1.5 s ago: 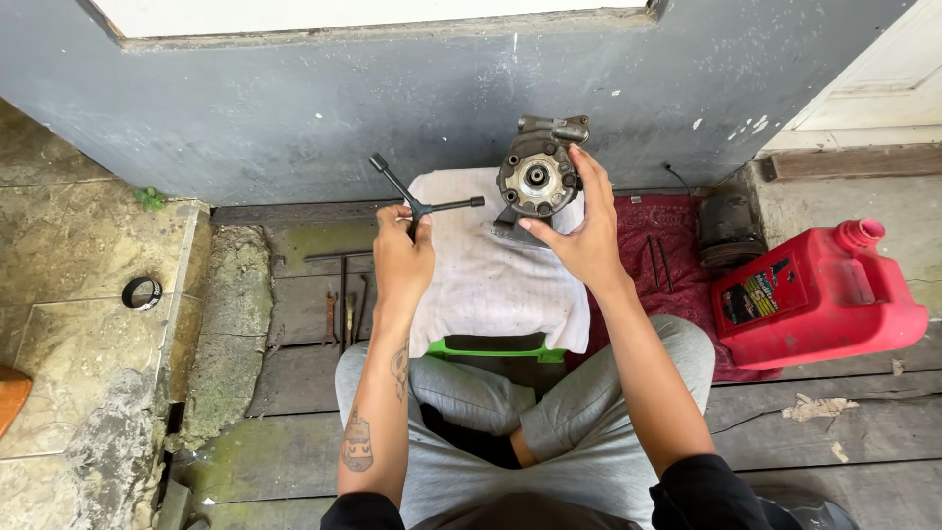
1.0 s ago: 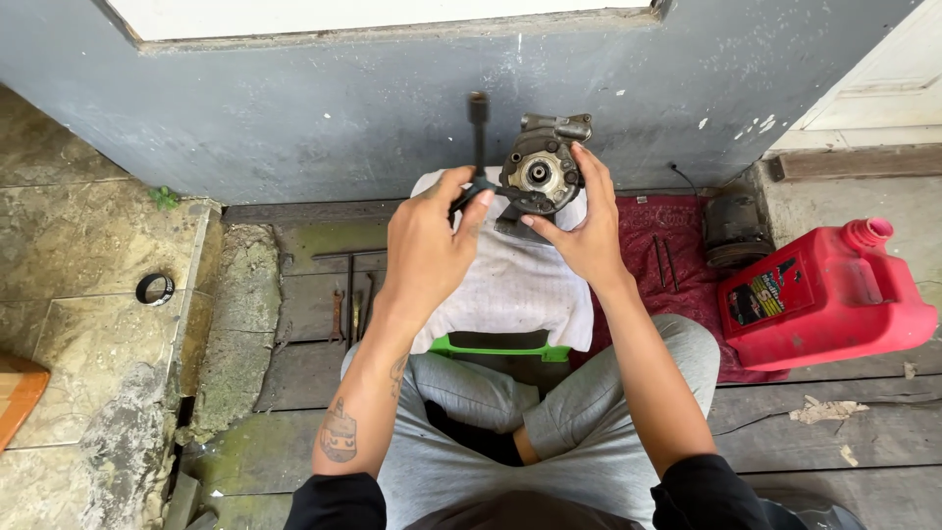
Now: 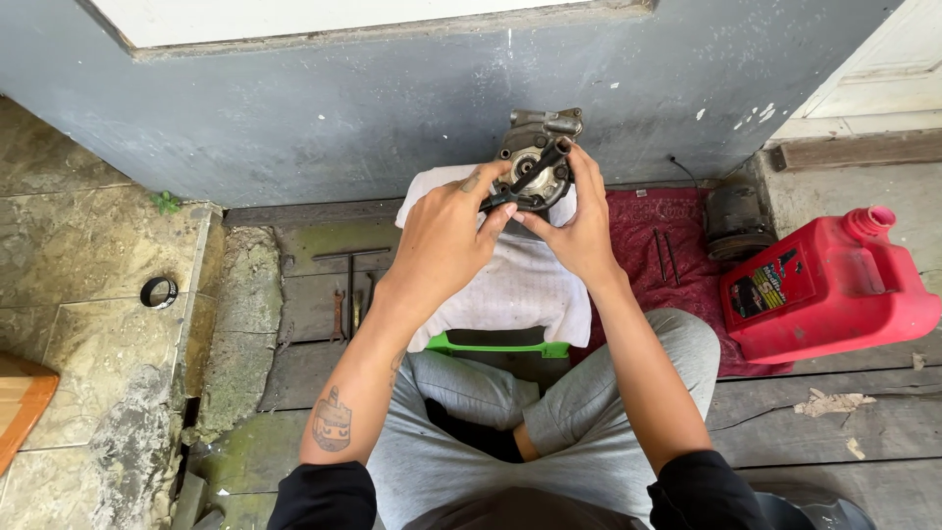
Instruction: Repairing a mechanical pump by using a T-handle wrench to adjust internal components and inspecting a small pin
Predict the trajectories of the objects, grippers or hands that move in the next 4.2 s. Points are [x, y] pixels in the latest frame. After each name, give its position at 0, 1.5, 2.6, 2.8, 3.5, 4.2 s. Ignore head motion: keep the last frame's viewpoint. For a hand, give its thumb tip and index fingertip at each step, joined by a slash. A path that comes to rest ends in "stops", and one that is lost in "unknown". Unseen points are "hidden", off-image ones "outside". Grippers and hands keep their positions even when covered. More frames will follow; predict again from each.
black three-way socket wrench: [512, 190] [482, 132] [528, 192] [526, 190] [541, 203] [521, 205]
left hand: [502, 214]/[506, 173] [501, 140]/[484, 145] [538, 197]/[526, 195] [532, 204]/[526, 197] [534, 206]/[543, 196] [527, 207]/[531, 215]

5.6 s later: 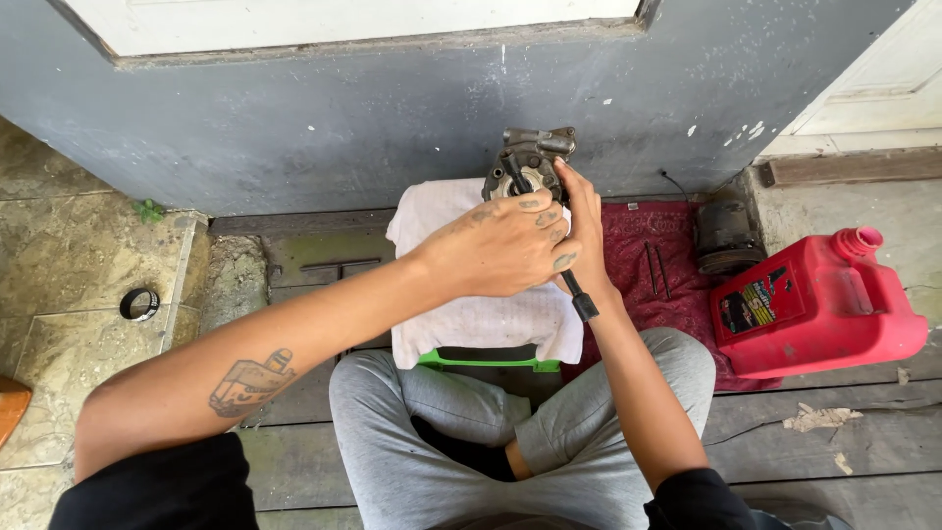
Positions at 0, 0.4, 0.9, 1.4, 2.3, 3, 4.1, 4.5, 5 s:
black three-way socket wrench: [545, 230] [530, 234] [529, 244] [548, 221] [535, 216] [536, 221] stops
left hand: [559, 259]/[543, 243] [553, 274]/[535, 236] [565, 289]/[556, 228] [578, 231]/[553, 235] [513, 243]/[499, 249] [492, 208]/[522, 189] [493, 235]/[557, 151] [491, 238]/[578, 166] [488, 209]/[527, 181]
right hand: [523, 227]/[556, 161] [520, 250]/[554, 158] [531, 235]/[550, 154] [549, 224]/[548, 154] [526, 222]/[536, 212] [535, 227]/[532, 221] [520, 238]/[540, 219] [537, 230]/[560, 199] [533, 227]/[560, 205]

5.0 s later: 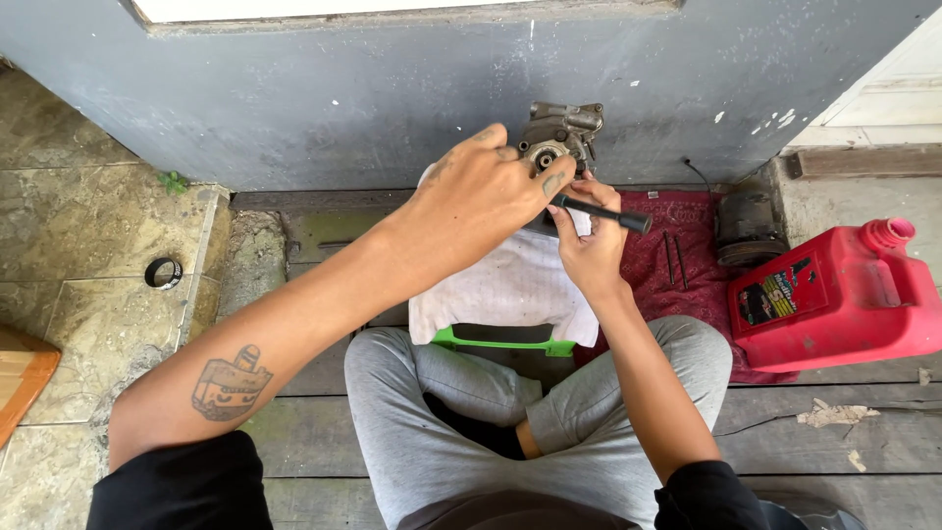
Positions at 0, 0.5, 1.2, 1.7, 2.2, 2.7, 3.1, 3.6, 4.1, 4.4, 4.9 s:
left hand: [508, 182]/[550, 154] [530, 220]/[572, 195] [519, 206]/[541, 212] [542, 190]/[528, 206] [558, 193]/[576, 177] [530, 187]/[527, 188] [561, 179]/[584, 167] [521, 189]/[530, 196] [546, 191]/[531, 208] [536, 195]/[576, 169] [532, 198]/[579, 172]

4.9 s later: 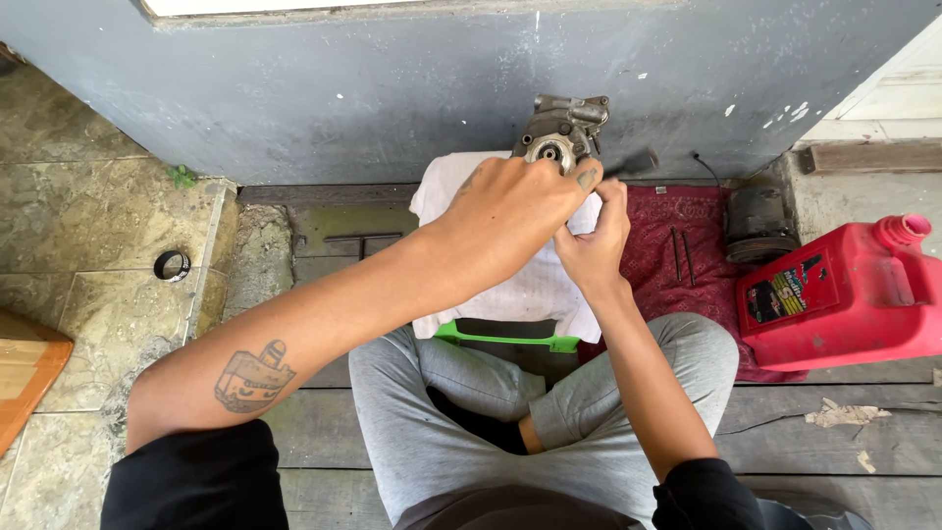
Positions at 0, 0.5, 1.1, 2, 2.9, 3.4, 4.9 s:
left hand: [533, 194]/[581, 168] [517, 190]/[530, 207] [530, 183]/[574, 171] [567, 186]/[554, 186] [539, 199]/[560, 190] [518, 202]/[518, 216] [517, 188]/[528, 211]
right hand: [549, 199]/[582, 184] [559, 200]/[580, 177] [560, 204]/[592, 195] [561, 192]/[565, 189] [556, 207]/[565, 189] [549, 199]/[556, 193] [549, 197]/[566, 180]

